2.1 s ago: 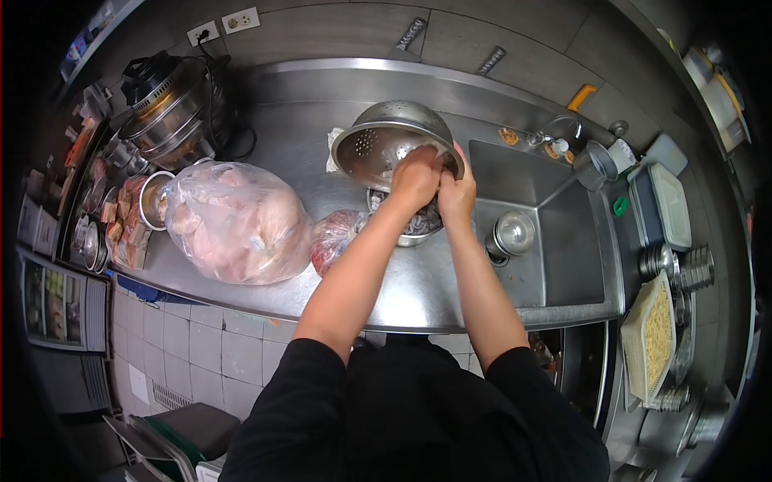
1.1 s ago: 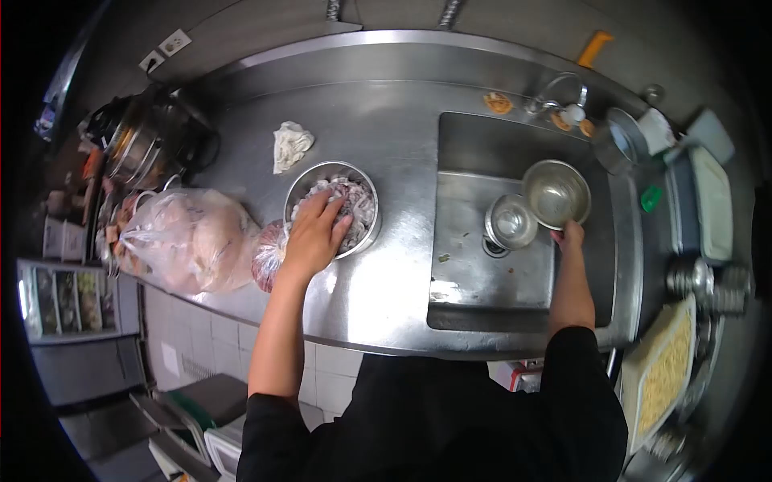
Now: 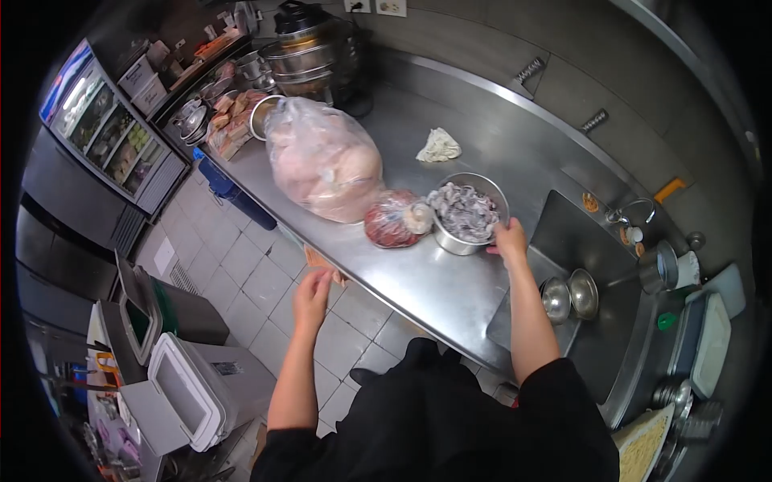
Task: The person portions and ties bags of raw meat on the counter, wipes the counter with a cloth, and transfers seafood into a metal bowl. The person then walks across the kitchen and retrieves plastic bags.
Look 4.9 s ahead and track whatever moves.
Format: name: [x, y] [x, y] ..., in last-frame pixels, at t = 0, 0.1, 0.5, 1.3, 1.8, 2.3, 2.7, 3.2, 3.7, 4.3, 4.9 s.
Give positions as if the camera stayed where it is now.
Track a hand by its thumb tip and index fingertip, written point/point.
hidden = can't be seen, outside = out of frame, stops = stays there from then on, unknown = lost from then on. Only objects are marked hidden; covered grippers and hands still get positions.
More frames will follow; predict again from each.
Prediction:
steel pot of seafood: [467, 213] [472, 217] [402, 257] [180, 156] [224, 48] [246, 74] stops
left hand: [326, 275]/[327, 274] [278, 314]/[282, 314] [209, 332]/[213, 329] [142, 180]/[141, 180] [189, 243]/[189, 250] [179, 210]/[179, 214] [189, 207]/[190, 213] [213, 201]/[214, 204] [219, 169]/[226, 172] [295, 129]/[303, 137] [298, 96]/[291, 97]
right hand: [495, 223]/[499, 226] [498, 234]/[501, 233] [437, 280]/[439, 273] [189, 146]/[190, 143] [234, 47]/[235, 46] [253, 70]/[257, 71] [255, 63]/[259, 67] [194, 115]/[198, 112] [246, 146]/[256, 144] [284, 102]/[286, 97] [292, 129]/[300, 132]

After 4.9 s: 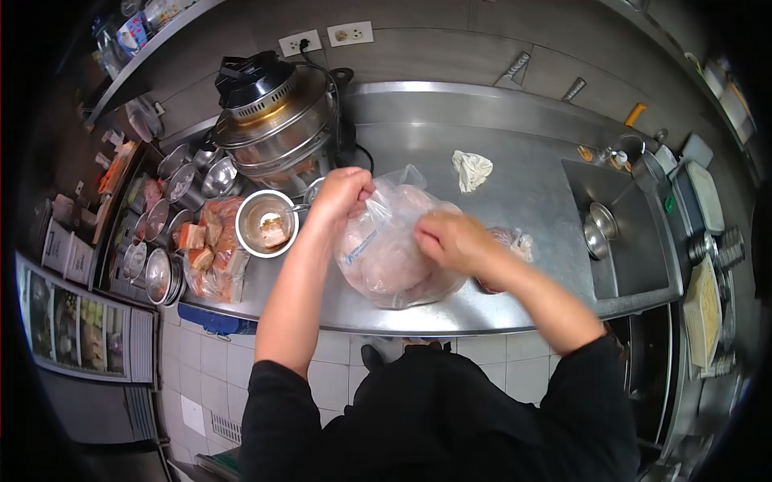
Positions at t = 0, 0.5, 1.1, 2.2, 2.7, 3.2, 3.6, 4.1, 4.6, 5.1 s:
left hand: [370, 186]/[364, 191] [426, 186]/[413, 191] [377, 231]/[380, 230] [392, 222]/[396, 228] [388, 221]/[386, 235] [360, 243]/[359, 254] [394, 213]/[401, 212] [399, 216]/[396, 212] [393, 212]/[391, 217] [395, 229]/[391, 210]
right hand: [420, 236]/[423, 235] [412, 231]/[423, 212] [413, 208]/[413, 210] [407, 222]/[414, 228] [408, 222]/[415, 216] [413, 220]/[426, 216] [415, 219]/[427, 216] [389, 194]/[384, 183] [399, 227]/[396, 218] [398, 218]/[404, 221]

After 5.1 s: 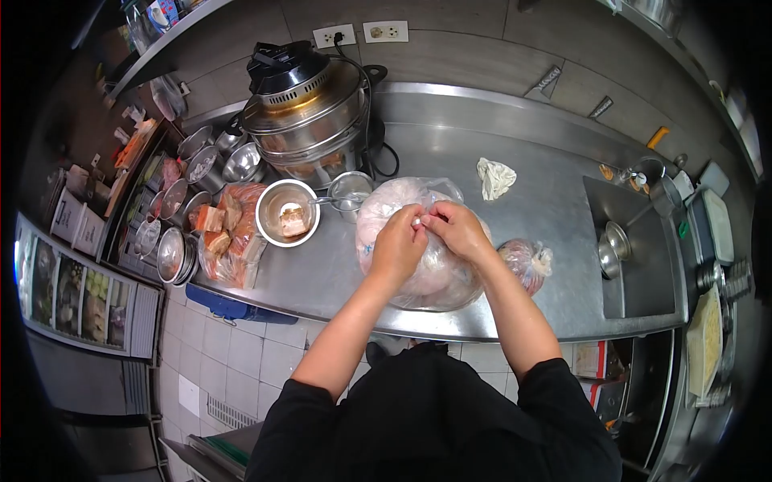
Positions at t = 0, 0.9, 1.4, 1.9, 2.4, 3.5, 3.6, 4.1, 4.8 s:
left hand: [421, 231]/[420, 212] [411, 231]/[414, 213] [411, 230]/[416, 220] [409, 227]/[407, 222] [414, 232]/[411, 225] [328, 318]/[321, 313] [311, 357]/[308, 357] [255, 432]/[253, 433] [207, 413]/[215, 418]
right hand: [425, 221]/[430, 224] [424, 222]/[427, 225] [422, 228]/[421, 225] [422, 226]/[421, 217] [423, 224]/[420, 225] [451, 249]/[437, 252] [392, 301]/[377, 291] [260, 354]/[260, 352] [144, 329]/[147, 328]

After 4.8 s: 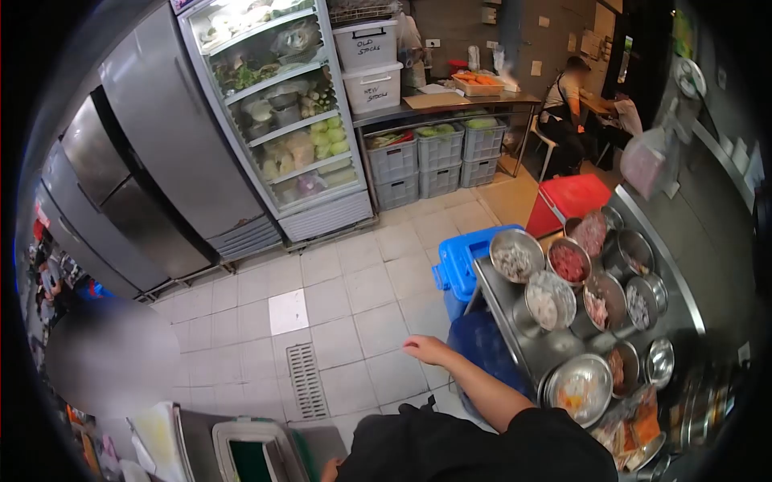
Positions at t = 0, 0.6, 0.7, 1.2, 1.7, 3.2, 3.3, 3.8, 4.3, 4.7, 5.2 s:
empty clear plastic bag: hidden hidden hidden hidden hidden [420, 44] [420, 44] [422, 41] [422, 33] stops
left hand: [350, 455]/[347, 458] [302, 298]/[298, 293] [300, 252]/[297, 252] [345, 217]/[348, 219] [388, 157]/[386, 161] [435, 149]/[435, 154] [435, 149]/[436, 154] [441, 154]/[443, 159] [437, 153]/[440, 158] [440, 49]/[435, 48] [424, 30]/[424, 30]
right hand: [404, 350]/[405, 346] [416, 235]/[415, 235] [426, 228]/[425, 227] [424, 136]/[425, 134] [430, 73]/[431, 72] [422, 41]/[422, 41] [421, 41]/[422, 41] [424, 40]/[423, 40] [425, 32]/[424, 37] [427, 30]/[424, 34] [434, 34]/[433, 37]

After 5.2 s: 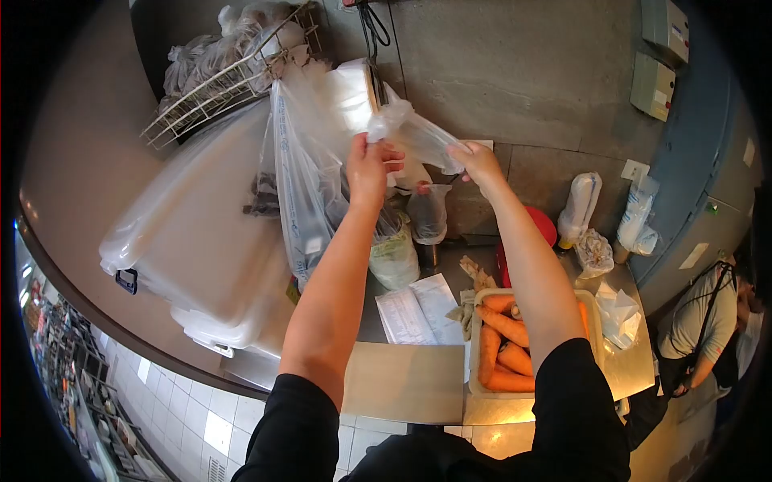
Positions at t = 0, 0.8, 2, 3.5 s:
empty clear plastic bag: [416, 133] [212, 403] [141, 428] [107, 446]
left hand: [385, 144]/[393, 142] [189, 400]/[196, 403] [139, 450]/[155, 458] [107, 461]/[108, 464]
right hand: [447, 148]/[449, 152] [246, 431]/[211, 375] [141, 416]/[144, 419] [105, 428]/[106, 428]

